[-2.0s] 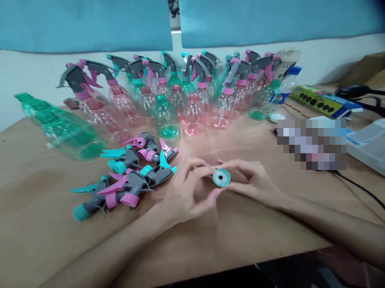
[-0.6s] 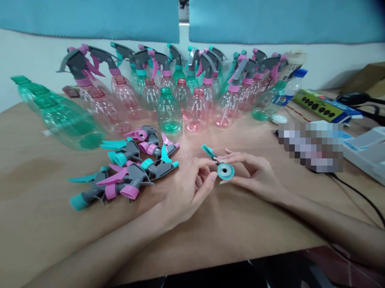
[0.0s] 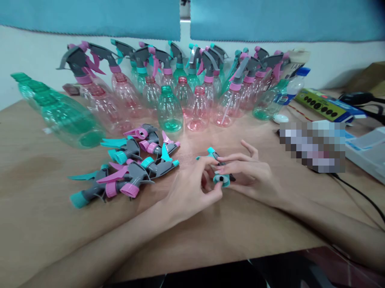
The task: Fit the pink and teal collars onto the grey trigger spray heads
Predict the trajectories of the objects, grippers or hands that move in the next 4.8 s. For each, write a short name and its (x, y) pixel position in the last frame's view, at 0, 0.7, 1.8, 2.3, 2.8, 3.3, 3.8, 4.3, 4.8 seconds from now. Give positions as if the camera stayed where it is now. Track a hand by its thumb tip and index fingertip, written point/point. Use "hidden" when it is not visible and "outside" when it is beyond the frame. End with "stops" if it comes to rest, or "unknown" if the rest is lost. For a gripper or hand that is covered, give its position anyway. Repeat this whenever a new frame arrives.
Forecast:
grey spray head with teal collar: (221, 176) (218, 173) (230, 193) (232, 193) (228, 190) (223, 186) (159, 148) (153, 158) (155, 156)
left hand: (217, 185)/(219, 168) (218, 174)/(219, 166) (232, 206)/(234, 198) (231, 204)/(238, 199) (224, 201)/(238, 200) (196, 205)/(203, 196) (139, 262)/(150, 265) (80, 215)/(72, 199) (77, 199)/(80, 185)
right hand: (223, 184)/(220, 178) (219, 182)/(219, 171) (239, 211)/(221, 190) (237, 212)/(222, 193) (233, 206)/(220, 193) (229, 207)/(211, 183) (143, 166)/(149, 150) (141, 182)/(141, 148) (126, 215)/(123, 169)

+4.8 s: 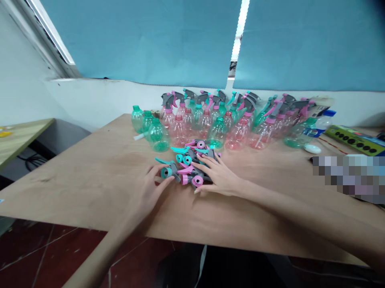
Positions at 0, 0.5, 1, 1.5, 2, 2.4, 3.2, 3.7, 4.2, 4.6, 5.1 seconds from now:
grey spray head with teal collar: (169, 171) (200, 160) (262, 167) (270, 172) (267, 169) (271, 171) stops
small white collar insert: hidden hidden (265, 168) (272, 172) (270, 169) (273, 171) (273, 173) stops
left hand: (171, 175)/(169, 168) (203, 166)/(202, 155) (266, 176)/(268, 166) (266, 172)/(266, 166) (263, 170)/(267, 163) (264, 174)/(268, 165) (267, 182)/(274, 172) (263, 181)/(274, 172) (270, 181)/(273, 175) (267, 181)/(271, 171) (267, 178)/(274, 172)
right hand: (196, 194)/(191, 164) (217, 178)/(214, 150) (264, 179)/(260, 164) (268, 180)/(264, 166) (266, 177)/(262, 165) (268, 178)/(268, 168) (271, 178)/(267, 167) stops

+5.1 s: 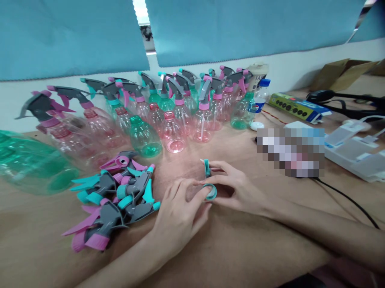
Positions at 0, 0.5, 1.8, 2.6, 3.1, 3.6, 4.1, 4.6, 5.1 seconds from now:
grey spray head with teal collar: (209, 190) (206, 192) (206, 198) (206, 194) (207, 192) (207, 193) (205, 199) stops
small white collar insert: (207, 193) (206, 194) hidden (188, 185) (194, 194) (203, 198) (205, 199) stops
left hand: (204, 202)/(210, 191) (203, 202)/(208, 194) (202, 199)/(206, 206) (191, 190)/(186, 189) (188, 193)/(198, 199) (195, 199)/(201, 201) (197, 197)/(204, 198) (202, 205)/(208, 202) (211, 218)/(212, 209)
right hand: (209, 200)/(201, 187) (208, 202)/(200, 188) (206, 211)/(198, 197) (207, 206)/(199, 192) (207, 204)/(201, 192) (207, 205)/(201, 192) (205, 213)/(198, 196) (205, 211)/(198, 194) (207, 208)/(200, 193)

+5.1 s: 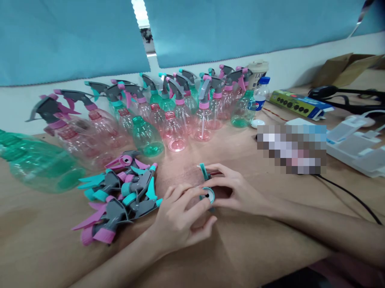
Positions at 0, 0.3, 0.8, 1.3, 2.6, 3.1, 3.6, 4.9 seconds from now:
left hand: (211, 213)/(212, 204) (213, 214)/(211, 203) (205, 204)/(204, 193) (210, 211)/(210, 201) (206, 206)/(206, 196) (208, 211)/(211, 200) (210, 197)/(207, 190) (209, 194)/(216, 191)

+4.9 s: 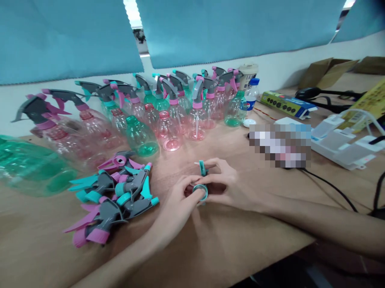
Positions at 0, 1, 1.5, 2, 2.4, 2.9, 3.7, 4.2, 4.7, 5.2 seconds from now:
grey spray head with teal collar: (131, 185) (131, 185) (131, 185) (131, 185) (131, 185) (131, 185) (128, 189) (128, 188) (188, 179) (193, 180)
grey spray head with teal collar: (201, 190) (202, 187) (198, 193) (211, 172) (240, 144) (228, 149) stops
small white collar insert: hidden (202, 189) (206, 180) (210, 173) hidden hidden hidden hidden hidden hidden
left hand: (202, 191)/(209, 188) (201, 191)/(205, 181) (200, 193)/(204, 195) (184, 181)/(191, 183) (192, 189)/(198, 191) (182, 216)/(191, 214) (132, 199)/(131, 182) (134, 193)/(132, 183) (193, 185)/(191, 178) (193, 186)/(194, 177)
right hand: (201, 199)/(196, 186) (201, 197)/(196, 183) (198, 205)/(194, 191) (211, 186)/(208, 170) (237, 152)/(232, 144) (226, 155)/(221, 151) (197, 185)/(191, 185) (203, 190)/(199, 190) (219, 193)/(212, 173) (197, 193)/(190, 173)

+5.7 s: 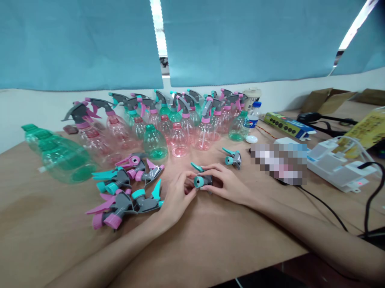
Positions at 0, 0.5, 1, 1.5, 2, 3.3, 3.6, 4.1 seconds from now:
left hand: (196, 187)/(198, 180) (197, 186)/(201, 185) (198, 187)/(202, 183) (189, 169)/(193, 175) (202, 184)/(202, 184) (200, 192)/(200, 182) stops
right hand: (204, 189)/(199, 176) (206, 188)/(202, 180) (207, 187)/(205, 180) (208, 187)/(204, 181) (206, 187)/(203, 181) (205, 187)/(206, 182) stops

